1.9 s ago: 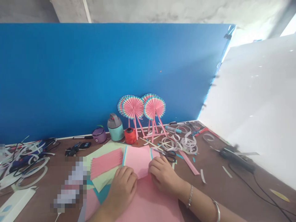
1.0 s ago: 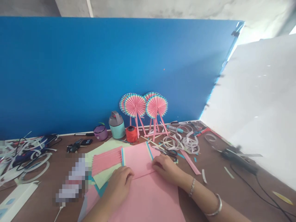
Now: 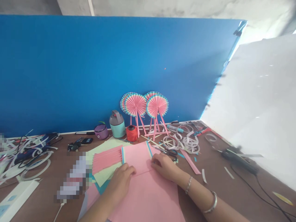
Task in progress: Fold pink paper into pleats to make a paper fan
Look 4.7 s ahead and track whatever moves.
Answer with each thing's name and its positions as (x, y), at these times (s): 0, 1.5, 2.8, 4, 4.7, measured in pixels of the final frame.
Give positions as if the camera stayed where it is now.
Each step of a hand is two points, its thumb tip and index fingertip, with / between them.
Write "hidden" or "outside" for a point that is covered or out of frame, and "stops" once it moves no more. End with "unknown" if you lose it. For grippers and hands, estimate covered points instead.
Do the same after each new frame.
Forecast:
left hand: (127, 175)/(136, 177) (115, 169)/(122, 175) (137, 175)/(142, 174) (126, 172)/(130, 170) (127, 170)/(130, 170)
right hand: (155, 164)/(153, 165) (158, 168)/(150, 169) (152, 176)/(150, 175) (157, 169)/(154, 170) (157, 168)/(155, 170)

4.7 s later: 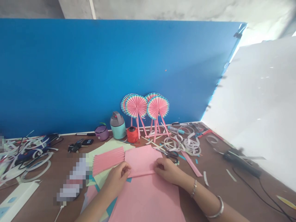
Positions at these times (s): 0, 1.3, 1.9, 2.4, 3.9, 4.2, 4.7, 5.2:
pink paper sheet with blue-striped edges: (140, 163) (139, 163) (139, 163) (140, 156) (139, 164) stops
left hand: (128, 172)/(130, 172) (131, 173)/(143, 172) (119, 174)/(127, 180) (130, 173)/(135, 174) (130, 177)/(135, 182) (128, 173)/(132, 178) (128, 174)/(132, 179) (129, 177)/(141, 175)
right hand: (158, 170)/(156, 172) (156, 172)/(147, 171) (160, 174)/(157, 178) (156, 173)/(150, 175) (159, 173)/(153, 174) (159, 171)/(155, 173) (159, 171)/(156, 173) (159, 172)/(152, 171)

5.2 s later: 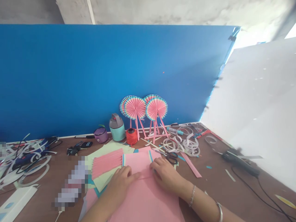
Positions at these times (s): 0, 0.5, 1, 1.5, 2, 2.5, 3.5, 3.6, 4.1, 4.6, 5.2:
pink paper sheet with blue-striped edges: (138, 165) (139, 166) (142, 158) (132, 155) (140, 164) stops
left hand: (128, 179)/(141, 177) (122, 180)/(131, 186) (117, 173)/(123, 178) (129, 169)/(132, 173) (136, 178)/(142, 177) (132, 178)/(137, 181) (130, 176)/(133, 180) (129, 175)/(132, 179) (128, 172)/(132, 176) (127, 174)/(131, 176) (127, 174)/(138, 169)
right hand: (158, 174)/(152, 173) (157, 176)/(155, 181) (159, 173)/(152, 174) (151, 183)/(144, 181) (151, 175)/(149, 178) (158, 175)/(151, 175) (164, 174)/(157, 174) (163, 171)/(157, 173) (160, 167)/(155, 169) (160, 167)/(155, 168) (159, 167)/(152, 165)

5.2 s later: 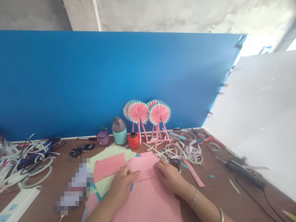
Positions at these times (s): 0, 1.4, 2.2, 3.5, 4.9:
pink paper sheet with blue-striped edges: (143, 168) (128, 160) (141, 170) (141, 167) (140, 168)
left hand: (129, 180)/(140, 175) (128, 174)/(132, 174) (133, 182)/(138, 184) (128, 175)/(131, 178) (127, 181)/(143, 176)
right hand: (161, 174)/(154, 172) (155, 186)/(144, 183) (157, 181)/(152, 179) (160, 173)/(156, 176) (156, 175)/(149, 177)

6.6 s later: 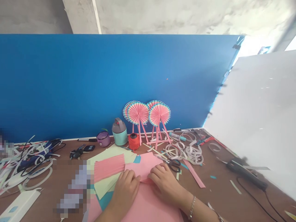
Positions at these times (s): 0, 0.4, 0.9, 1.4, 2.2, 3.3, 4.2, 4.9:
pink paper sheet with blue-striped edges: (140, 172) (141, 172) (141, 171) (141, 171) (141, 171) (128, 165) (137, 169) (142, 173)
left hand: (136, 180)/(140, 181) (131, 182)/(136, 186) (128, 178)/(131, 182) (127, 178)/(130, 179) (126, 182)/(141, 179) (129, 175)/(133, 178) (136, 179)/(141, 178) (132, 183)/(138, 185)
right hand: (154, 183)/(150, 181) (157, 179)/(151, 181) (158, 174)/(156, 177) (159, 173)/(156, 175) (155, 177)/(148, 178) (154, 187)/(143, 183) (153, 183)/(143, 181) (160, 177)/(152, 179)

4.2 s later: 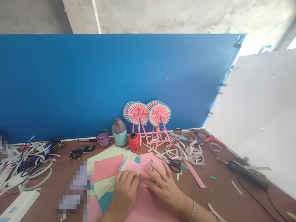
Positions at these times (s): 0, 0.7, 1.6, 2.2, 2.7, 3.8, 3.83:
pink paper sheet with blue-striped edges: (137, 170) (142, 173) (143, 172) (143, 171) (143, 172) (127, 167) (129, 168)
left hand: (136, 180)/(141, 178) (132, 183)/(138, 185) (131, 176)/(136, 180) (129, 178)/(137, 178) (129, 181)/(144, 178) (129, 174)/(131, 173) (128, 174)/(130, 172)
right hand: (153, 183)/(143, 182) (160, 178)/(152, 179) (160, 171)/(155, 174) (161, 172)/(156, 171) (156, 175)/(150, 177) (156, 184)/(146, 180) (158, 185)/(147, 180)

